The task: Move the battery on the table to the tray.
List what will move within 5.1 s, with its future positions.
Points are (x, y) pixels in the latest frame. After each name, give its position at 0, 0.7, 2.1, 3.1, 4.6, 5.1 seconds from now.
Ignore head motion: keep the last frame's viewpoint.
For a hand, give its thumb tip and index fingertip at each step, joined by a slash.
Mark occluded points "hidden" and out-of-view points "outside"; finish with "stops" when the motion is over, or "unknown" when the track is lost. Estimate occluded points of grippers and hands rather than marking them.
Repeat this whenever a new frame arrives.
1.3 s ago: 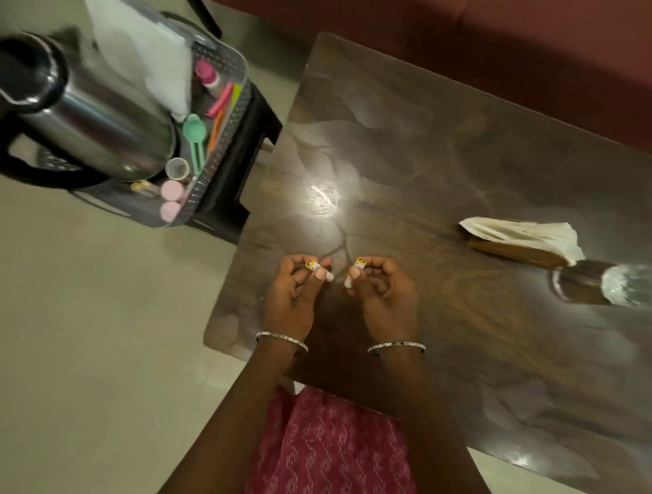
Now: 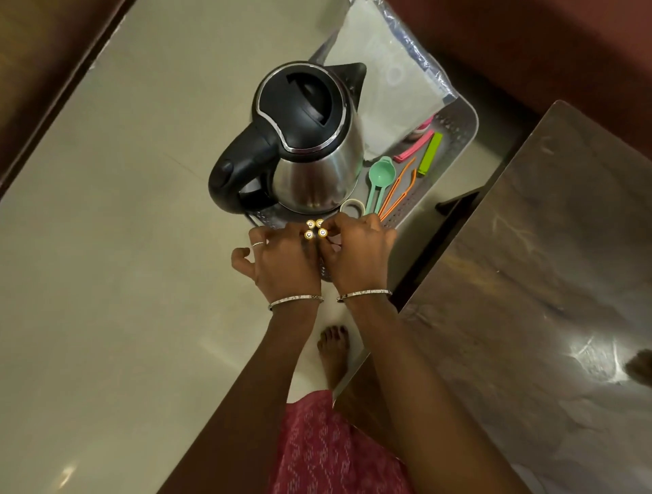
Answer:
left hand: (303, 240)/(302, 240) (305, 242)/(305, 240) (304, 246)/(307, 226) (308, 243)/(305, 219) (317, 234)/(313, 217) (315, 237)/(319, 230)
right hand: (324, 233)/(324, 227) (324, 238)/(326, 228) (346, 230)/(343, 216) (344, 235)/(345, 219) (341, 211)/(344, 213) unknown

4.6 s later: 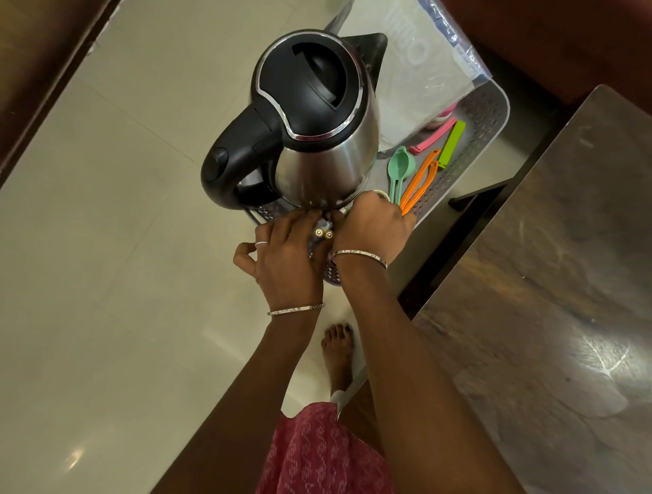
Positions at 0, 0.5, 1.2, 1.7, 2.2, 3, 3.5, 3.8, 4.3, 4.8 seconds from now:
left hand: (323, 233)/(319, 214) (321, 236)/(325, 228) (318, 234)/(324, 233) (318, 237)/(321, 233) (316, 241)/(320, 234) (317, 227)/(324, 220) (301, 232)/(304, 225) (291, 232)/(297, 233) (293, 228)/(299, 233) (296, 229)/(302, 233)

